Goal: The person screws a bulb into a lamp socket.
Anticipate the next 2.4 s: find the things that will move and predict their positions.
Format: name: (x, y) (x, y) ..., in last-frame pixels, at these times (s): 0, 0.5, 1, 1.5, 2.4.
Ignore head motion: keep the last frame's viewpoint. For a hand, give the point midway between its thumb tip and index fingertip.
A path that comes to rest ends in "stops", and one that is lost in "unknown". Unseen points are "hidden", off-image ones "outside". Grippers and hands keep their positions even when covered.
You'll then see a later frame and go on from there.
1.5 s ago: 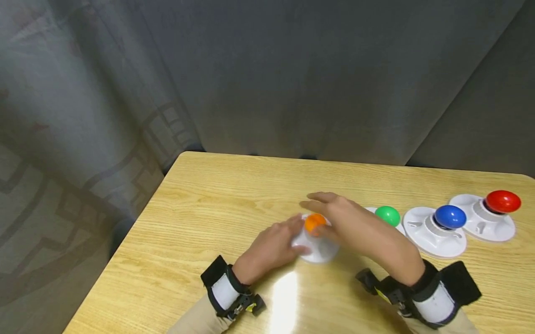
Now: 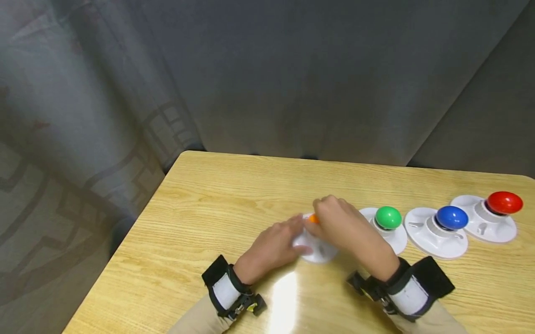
right hand: (318, 224) (317, 223) (317, 235) (323, 235) (322, 233)

